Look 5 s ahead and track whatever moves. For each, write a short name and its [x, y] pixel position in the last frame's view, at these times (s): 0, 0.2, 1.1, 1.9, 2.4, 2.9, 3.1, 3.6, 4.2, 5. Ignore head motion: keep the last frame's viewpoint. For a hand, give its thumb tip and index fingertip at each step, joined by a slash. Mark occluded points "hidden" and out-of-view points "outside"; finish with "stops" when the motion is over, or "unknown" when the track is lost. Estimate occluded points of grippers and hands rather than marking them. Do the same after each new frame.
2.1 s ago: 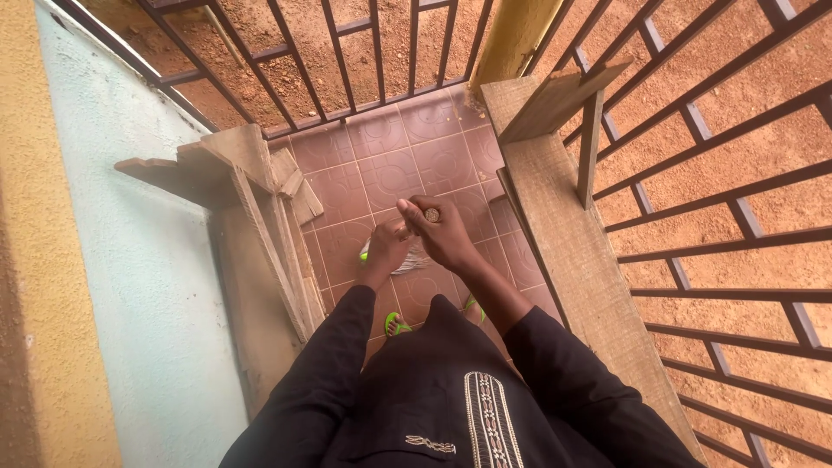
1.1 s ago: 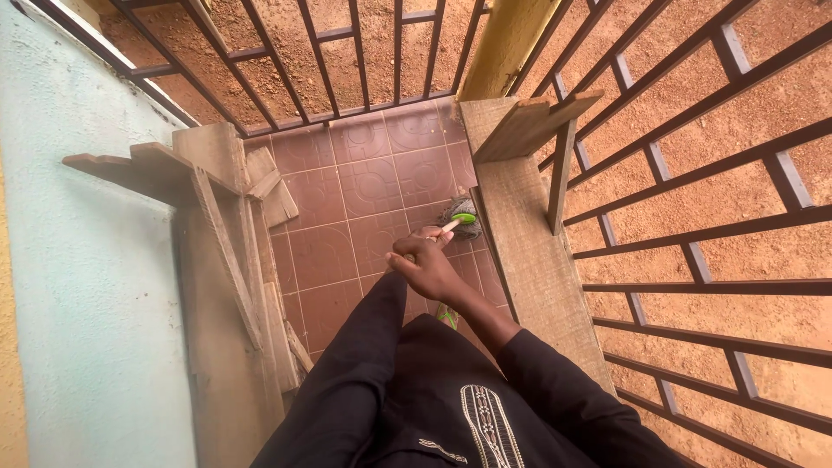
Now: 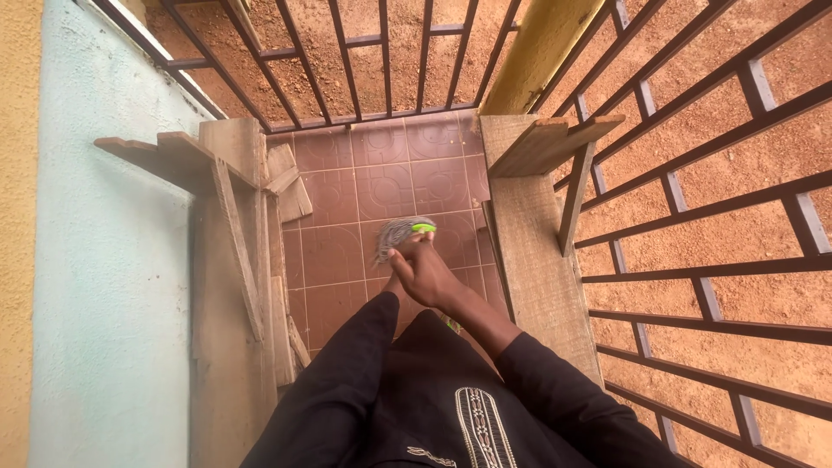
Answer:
string mop with green cap and wooden handle: [420, 229] [471, 215] [335, 251] [464, 244] [325, 303] [348, 293] [420, 277] [347, 295] [352, 316] [390, 302]
left hand: [425, 235]/[418, 245] [441, 238]/[435, 242] [385, 240]/[378, 245] [448, 262]/[447, 259] [364, 305]/[361, 304] [391, 286]/[390, 280] [411, 276]/[416, 276] [389, 294]/[383, 293] [408, 304]/[401, 305] [407, 318]/[402, 314]
right hand: [392, 253]/[405, 271] [397, 264]/[407, 276] [374, 228]/[387, 254] [429, 268]/[443, 275] [339, 348]/[360, 338] [341, 309]/[365, 322] [360, 304]/[370, 311] [351, 304]/[362, 315] [375, 323]/[382, 330] [366, 336]/[388, 346]

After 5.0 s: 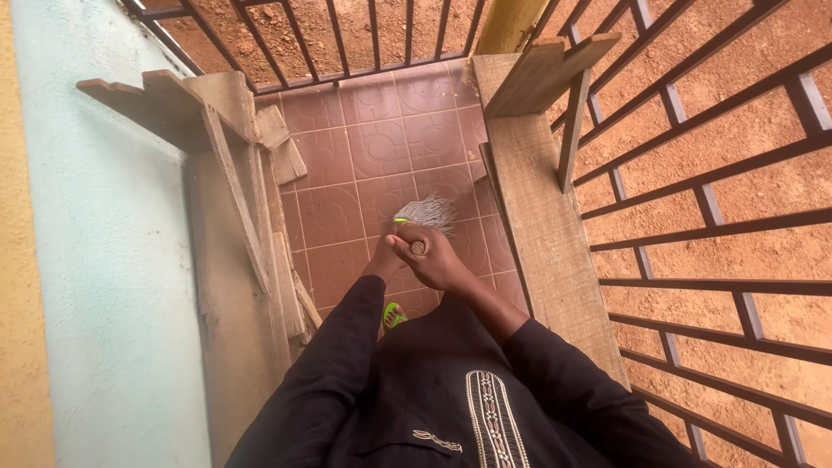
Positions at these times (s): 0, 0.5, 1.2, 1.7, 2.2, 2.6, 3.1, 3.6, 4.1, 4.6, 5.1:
string mop with green cap and wooden handle: [406, 220] [296, 257] [450, 207] [350, 256] [446, 228] [456, 224] [389, 292] [494, 254] [398, 298] [351, 326] [457, 280]
left hand: [421, 244]/[415, 241] [373, 244]/[363, 252] [454, 228]/[443, 232] [404, 233]/[399, 232] [448, 242]/[447, 247] [462, 249]/[457, 240] [431, 264]/[427, 268] [479, 267]/[472, 264] [435, 297]/[427, 289] [403, 300]/[398, 301] [435, 278]/[442, 273]
right hand: [389, 238]/[410, 250] [361, 242]/[367, 261] [399, 241]/[418, 251] [411, 207]/[413, 235] [429, 253]/[440, 266] [453, 257]/[474, 261] [443, 263]/[456, 285] [475, 292]/[485, 296] [428, 318]/[450, 324] [380, 317]/[397, 336] [397, 310]/[411, 314]

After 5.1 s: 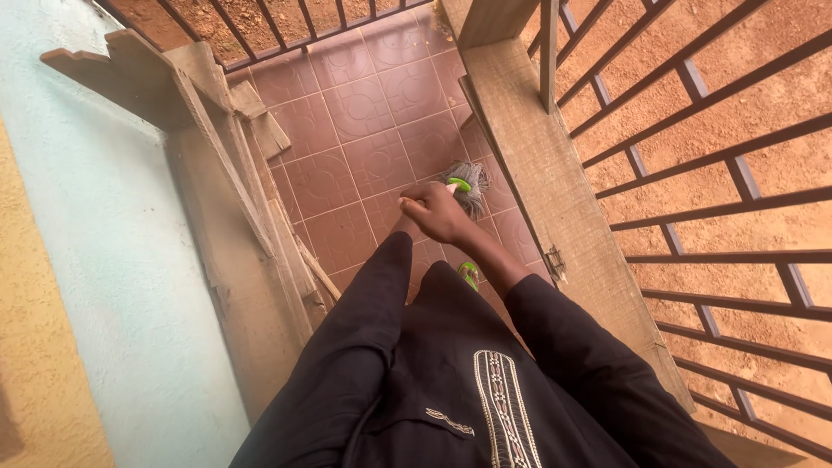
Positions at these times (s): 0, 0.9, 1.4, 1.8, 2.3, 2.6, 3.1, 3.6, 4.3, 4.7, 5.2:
string mop with green cap and wooden handle: [458, 185] [352, 256] [503, 182] [473, 186] [368, 290] [404, 252] [410, 220] [363, 281] [519, 182] [456, 220] [404, 258]
left hand: [436, 198]/[442, 195] [390, 207]/[386, 212] [445, 221]/[465, 206] [489, 190]/[482, 189] [414, 230]/[415, 240] [446, 221]/[437, 220] [443, 213]/[436, 218] [402, 225]/[402, 231] [497, 204]/[490, 195] [472, 223]/[463, 225] [441, 214]/[438, 225]
right hand: [403, 202]/[417, 207] [369, 201]/[386, 222] [463, 243]/[476, 235] [500, 190]/[514, 202] [424, 213]/[436, 236] [428, 216]/[433, 231] [431, 211]/[442, 229] [400, 209]/[408, 231] [462, 227]/[477, 236] [473, 228]/[483, 242] [461, 207]/[472, 231]

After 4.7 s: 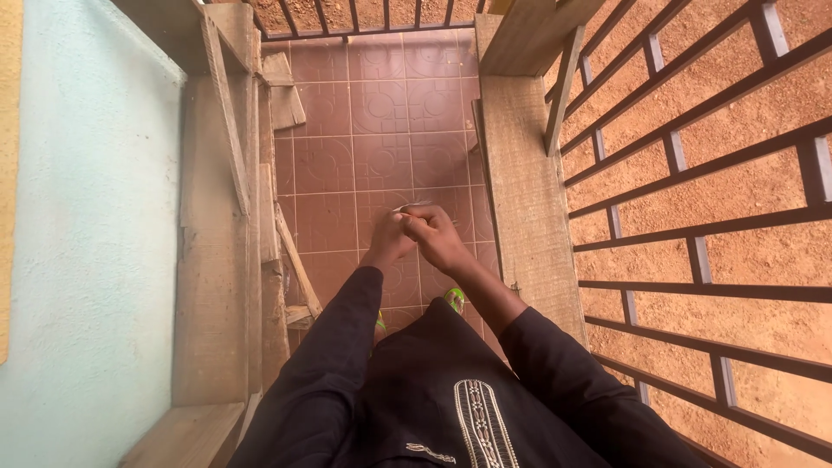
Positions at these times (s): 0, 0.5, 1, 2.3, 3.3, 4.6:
string mop with green cap and wooden handle: [400, 213] [338, 233] [437, 147] [378, 73] [402, 24] outside
left hand: [424, 225]/[416, 225] [395, 207]/[390, 218] [435, 170]/[434, 174] [382, 114]/[382, 113] [364, 64]/[385, 65] [411, 3]/[414, 7]
right hand: [400, 217]/[408, 235] [396, 195]/[403, 223] [411, 154]/[421, 170] [322, 46]/[337, 67] [311, 14]/[340, 25] outside

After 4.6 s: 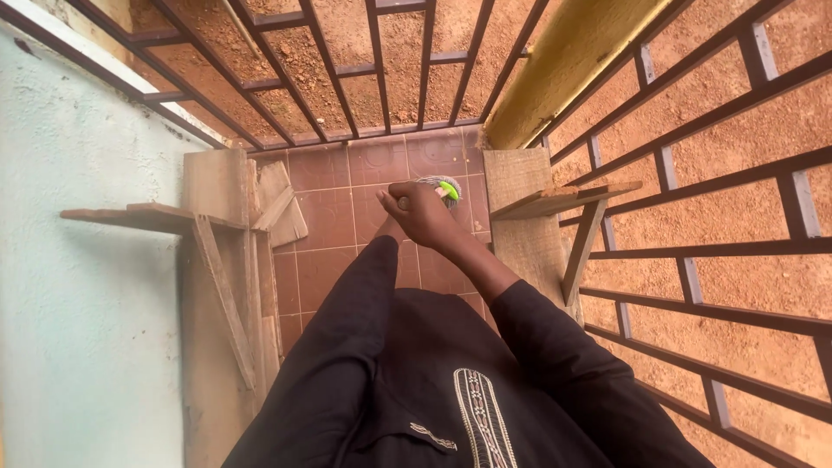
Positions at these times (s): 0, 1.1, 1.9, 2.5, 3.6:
string mop with green cap and wooden handle: [446, 191] [389, 143] [269, 134] [329, 117] [395, 130]
left hand: [417, 199]/[421, 201] [395, 169]/[406, 167] [322, 158]/[317, 153] [379, 111]/[375, 107] [393, 125]/[393, 119]
right hand: [379, 194]/[406, 210] [328, 150]/[343, 162] [273, 141]/[298, 152] [340, 70]/[356, 97] [369, 90]/[377, 97]

